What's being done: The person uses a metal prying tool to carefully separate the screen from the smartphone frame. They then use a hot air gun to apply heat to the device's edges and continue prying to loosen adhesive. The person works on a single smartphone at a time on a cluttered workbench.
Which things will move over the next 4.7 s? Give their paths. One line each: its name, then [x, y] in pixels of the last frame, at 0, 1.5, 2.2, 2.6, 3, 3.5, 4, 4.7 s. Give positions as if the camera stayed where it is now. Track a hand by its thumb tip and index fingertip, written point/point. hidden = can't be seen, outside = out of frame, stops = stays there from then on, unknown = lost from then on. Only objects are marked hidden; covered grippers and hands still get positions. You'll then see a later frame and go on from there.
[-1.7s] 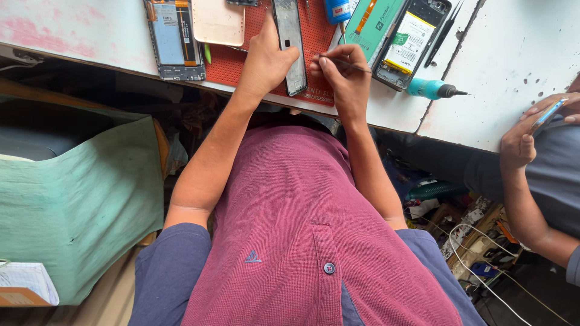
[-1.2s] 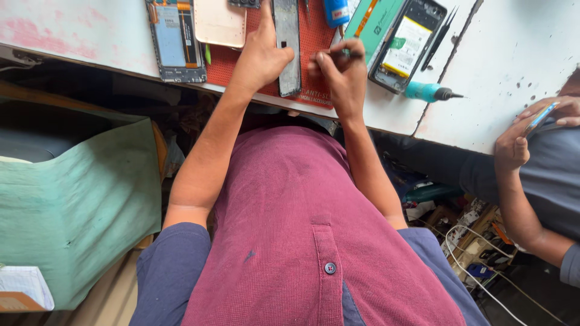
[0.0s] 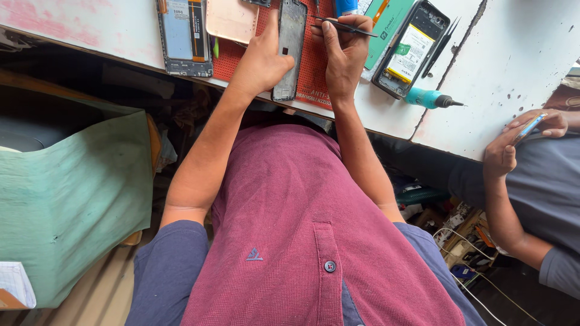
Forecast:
black metal tweezers: [346, 26] [349, 14] [350, 5] [347, 2] outside outside [348, 6] [340, 27]
right hand: [329, 25]/[341, 22] [331, 14]/[345, 7] [333, 5]/[344, 2] [330, 5]/[339, 3] [329, 1]/outside [331, 0]/outside [329, 5]/[338, 3] [328, 25]/[336, 23]

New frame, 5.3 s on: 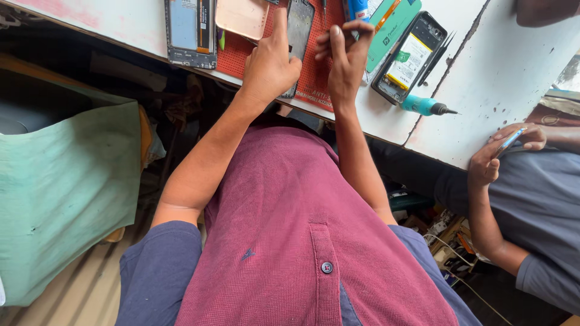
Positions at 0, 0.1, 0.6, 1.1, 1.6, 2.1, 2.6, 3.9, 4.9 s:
black metal tweezers: [348, 33] [349, 30] [345, 43] [345, 35] [348, 39] [344, 31] [346, 40] [347, 35] [336, 65]
right hand: [337, 29]/[345, 28] [338, 30]/[347, 28] [332, 39]/[341, 38] [334, 34]/[342, 34] [332, 35]/[342, 33] [331, 32]/[340, 31] [331, 37]/[341, 35] [333, 37]/[341, 36] [325, 60]/[335, 59]

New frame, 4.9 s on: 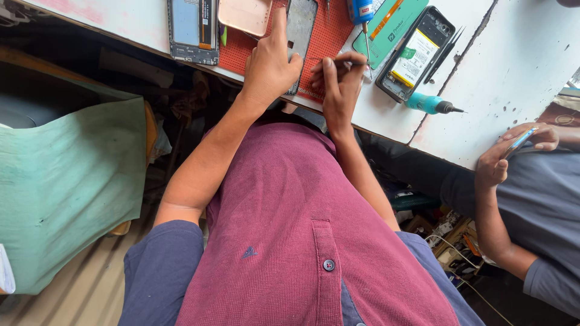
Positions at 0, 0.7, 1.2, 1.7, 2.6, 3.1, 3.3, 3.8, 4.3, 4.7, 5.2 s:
gray phone screen panel: [297, 43] [292, 47] [298, 38] [302, 30] [301, 37] [301, 30] [300, 30] [295, 26] stops
black metal tweezers: [340, 66] [360, 65] [360, 61] [360, 63] [361, 47] [352, 43] [350, 43] [341, 52] [341, 52] [340, 66] [340, 72]
left hand: [294, 54]/[278, 1] [293, 57]/[279, 10] [301, 46]/[282, 4] [306, 42]/[293, 17] [304, 47]/[282, 9] [305, 42]/[286, 5] [302, 39]/[285, 2] [300, 32]/outside [297, 30]/outside [296, 31]/outside [298, 30]/outside
right hand: [329, 61]/[339, 59] [345, 66]/[354, 62] [346, 60]/[354, 54] [345, 64]/[353, 58] [340, 51]/[353, 39] [329, 46]/[343, 36] [326, 46]/[340, 38] [321, 54]/[333, 47] [320, 51]/[333, 47] [317, 66]/[331, 62] [320, 75]/[331, 71]

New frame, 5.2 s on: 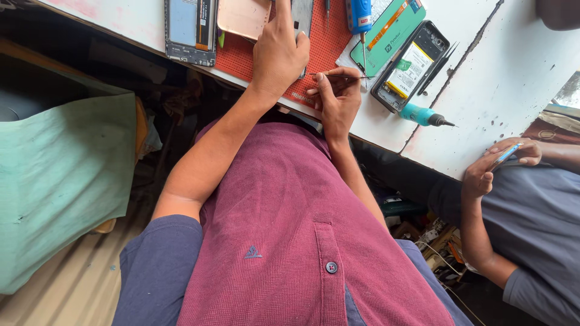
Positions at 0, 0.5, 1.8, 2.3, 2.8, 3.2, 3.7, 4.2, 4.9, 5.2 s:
black metal tweezers: [341, 75] [342, 77] [342, 82] [343, 83] [343, 81] [344, 79] [349, 81] [338, 98] [334, 101] [331, 99]
left hand: [301, 32]/outside [299, 37]/outside [302, 41]/[286, 10] [305, 38]/[286, 9] [303, 40]/[286, 6] [305, 39]/outside [302, 35]/outside [303, 36]/[288, 0] [301, 36]/[288, 6] [300, 36]/[287, 7]
right hand: [320, 77]/[332, 74] [321, 76]/[333, 73] [323, 79]/[334, 76] [322, 79]/[334, 76] [323, 77]/[335, 74] [322, 75]/[334, 73] [328, 78]/[336, 70] [323, 92]/[327, 84] [319, 92]/[320, 85] [319, 90]/[320, 83]

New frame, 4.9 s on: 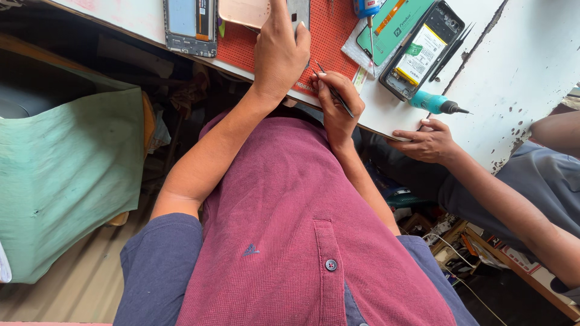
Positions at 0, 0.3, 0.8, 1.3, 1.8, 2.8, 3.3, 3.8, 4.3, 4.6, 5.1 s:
gray phone screen panel: [295, 18] [293, 17] [294, 17] [294, 17] [294, 17] [294, 16] [295, 16] [294, 16] [294, 16] [297, 18] [300, 38]
left hand: [300, 22]/outside [299, 22]/outside [300, 21]/outside [301, 21]/outside [300, 20]/outside [299, 22]/outside [301, 21]/outside [300, 21]/[291, 4] [300, 20]/[291, 4] [303, 23]/outside [308, 59]/[284, 16]
right hand: [320, 82]/[320, 74] [320, 80]/[321, 73] [319, 81]/[320, 76] [320, 81]/[320, 75] [318, 81]/[318, 74] [318, 81]/[318, 75] [318, 82]/[319, 75] [316, 80]/[318, 73] [320, 80]/[324, 69] [328, 83]/[331, 75] [324, 86]/[334, 78]

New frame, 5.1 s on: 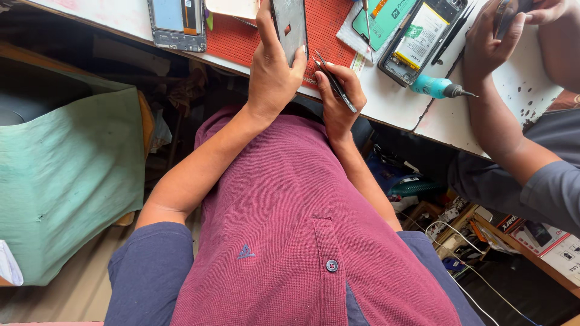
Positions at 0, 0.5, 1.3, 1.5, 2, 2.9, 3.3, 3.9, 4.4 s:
gray phone screen panel: [289, 25] [288, 28] [288, 20] [288, 21] [287, 16] [289, 20] [291, 16] stops
left hand: [299, 47]/[269, 2] [299, 47]/[269, 5] [303, 45]/[273, 4] [301, 46]/[271, 2] [299, 43]/outside [299, 40]/outside [299, 39]/outside [298, 36]/outside [298, 35]/outside

